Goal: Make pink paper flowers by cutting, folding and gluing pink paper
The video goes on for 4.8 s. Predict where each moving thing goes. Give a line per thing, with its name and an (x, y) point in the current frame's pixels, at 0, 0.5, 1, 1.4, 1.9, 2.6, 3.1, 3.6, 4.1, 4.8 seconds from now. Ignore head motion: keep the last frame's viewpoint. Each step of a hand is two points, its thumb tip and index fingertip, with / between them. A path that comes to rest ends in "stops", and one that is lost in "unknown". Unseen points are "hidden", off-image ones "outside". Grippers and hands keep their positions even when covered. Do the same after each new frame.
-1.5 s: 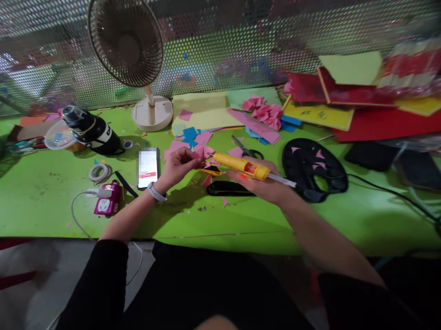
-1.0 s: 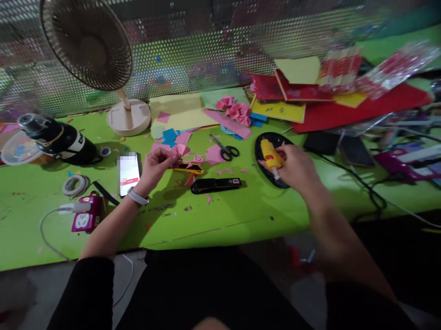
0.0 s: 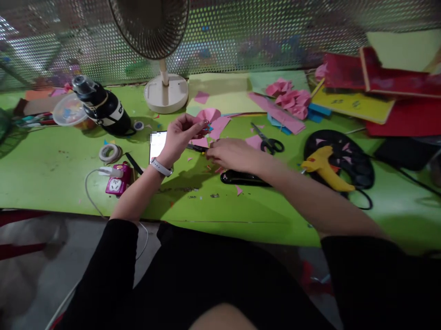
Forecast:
pink paper flower: (208, 117) (207, 117) (215, 123) (216, 128) (216, 129) (216, 129) (216, 128) (216, 129) (220, 133) (224, 138)
left hand: (207, 122)/(198, 125) (207, 120)/(197, 126) (212, 129)/(206, 131) (222, 141)/(211, 134) (221, 141)/(209, 135) (221, 139)/(208, 137) (219, 139)/(208, 135) (219, 139)/(208, 135) (223, 145)/(219, 143) (224, 149)/(222, 146)
right hand: (215, 160)/(211, 165) (212, 165)/(211, 171) (228, 138)/(225, 139) (224, 143)/(221, 144) (225, 143)/(221, 143) (226, 143)/(224, 141) (224, 141)/(223, 142) (225, 139)/(225, 141) (231, 138)/(231, 144) (234, 141)/(231, 146)

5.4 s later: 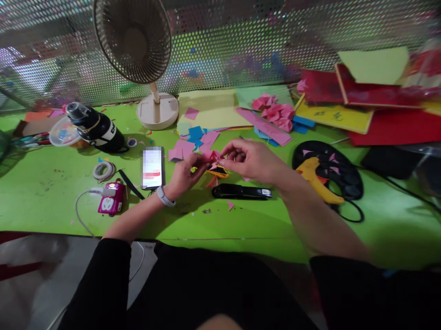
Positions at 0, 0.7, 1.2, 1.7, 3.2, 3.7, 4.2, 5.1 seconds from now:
pink paper square: (183, 149) (183, 149) (183, 149) (183, 149) (183, 149) (183, 149) (180, 150) (202, 165)
left hand: (210, 166)/(208, 163) (211, 169)/(211, 167) (207, 164)/(207, 159) (199, 159)/(200, 152) (221, 187)/(220, 189) (226, 204)/(226, 204) (224, 203)/(224, 203) (204, 154)/(206, 160)
right hand: (217, 163)/(220, 159) (219, 160)/(220, 159) (226, 151)/(227, 149) (220, 151)/(220, 150) unknown

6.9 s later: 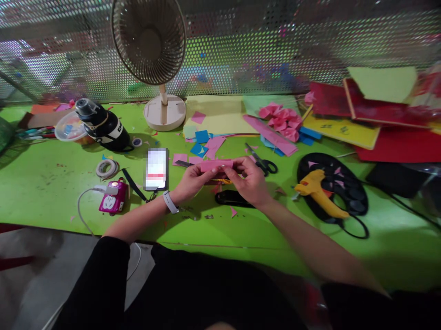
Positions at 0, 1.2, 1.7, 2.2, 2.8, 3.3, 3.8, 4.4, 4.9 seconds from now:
pink paper square: (216, 165) (215, 168) (224, 167) (218, 162) (225, 165) (220, 164) (220, 174) stops
left hand: (220, 170)/(223, 169) (221, 170)/(224, 170) (223, 173)/(220, 177) (219, 166)/(216, 171) (217, 174)/(213, 175) (215, 161)/(216, 167) (221, 171)/(210, 177) (221, 178)/(228, 175) (225, 177)/(227, 177)
right hand: (223, 169)/(227, 167) (223, 167)/(230, 173) (220, 178)/(224, 180) (232, 168)/(233, 176) (229, 172)/(238, 180) (221, 177)/(223, 184) (228, 179)/(220, 179) (226, 171)/(227, 172) (225, 171)/(227, 174)

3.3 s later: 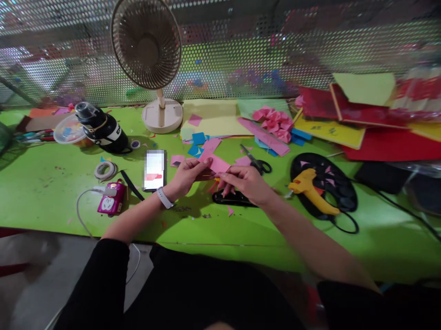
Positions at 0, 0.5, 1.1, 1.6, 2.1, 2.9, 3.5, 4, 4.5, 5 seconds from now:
black-handled scissors: (256, 162) (256, 162) (256, 162) (256, 162) (256, 162) (256, 162) (256, 162) (256, 161) (258, 161) (244, 163)
pink paper square: (216, 163) (216, 173) (218, 171) (217, 172) (216, 172) (220, 175) (219, 172) (212, 163) (206, 166) (206, 159)
left hand: (211, 161)/(213, 167) (218, 171)/(207, 177) (217, 177)/(224, 175) (222, 176)/(224, 177) (221, 176)/(225, 177) (225, 182)/(223, 188) (223, 177)/(220, 183) (215, 164)/(207, 169) (212, 163)/(206, 167) (208, 157)/(206, 163)
right hand: (218, 177)/(219, 183) (224, 178)/(217, 178) (223, 170)/(224, 172) (222, 171)/(223, 174) (221, 171)/(222, 174) (221, 171)/(230, 177) (219, 173)/(225, 181) (256, 168)/(265, 171) (256, 170)/(269, 171) (239, 173)/(245, 168)

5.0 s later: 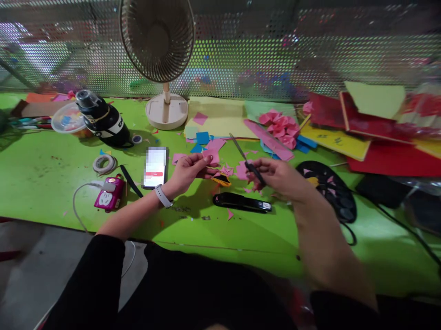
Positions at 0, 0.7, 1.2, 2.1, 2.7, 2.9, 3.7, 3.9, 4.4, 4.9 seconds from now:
black-handled scissors: (249, 167) (234, 177) (233, 177) (234, 176) (234, 176) (235, 176) (235, 177) (236, 177) (250, 168) (263, 157)
right hand: (244, 176)/(249, 171) (228, 189)/(233, 183) (227, 188)/(235, 184) (229, 189)/(238, 184) (230, 188)/(238, 185) (230, 190)/(238, 185) (229, 188)/(238, 186) (230, 187)/(238, 187) (241, 174)/(247, 175) (254, 161)/(263, 164)

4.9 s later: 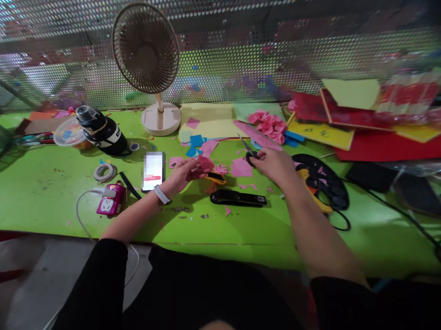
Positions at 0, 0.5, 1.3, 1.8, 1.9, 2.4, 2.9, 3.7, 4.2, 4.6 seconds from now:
pink paper square: (205, 165) (208, 173) (197, 159) stops
pink paper square: (241, 168) (241, 168) (240, 168) (240, 157) (238, 154) (222, 167) (218, 165) (218, 167) (219, 167) (225, 166)
left hand: (202, 158)/(205, 162) (211, 170)/(206, 168) (198, 154)/(191, 153) (198, 154)/(196, 149) (209, 157)/(208, 160) (218, 165)/(216, 170) (223, 172)/(227, 168) (223, 173)/(229, 169) (223, 172)/(228, 170) (221, 172)/(225, 167)
right hand: (247, 159)/(255, 161) (249, 159)/(256, 162) (241, 167)/(240, 163) (242, 157)/(239, 156) (240, 156)/(235, 153) (222, 175)/(215, 176) (223, 170)/(224, 170) (225, 167)/(225, 168) (225, 169)/(224, 168) (233, 163)/(231, 164)

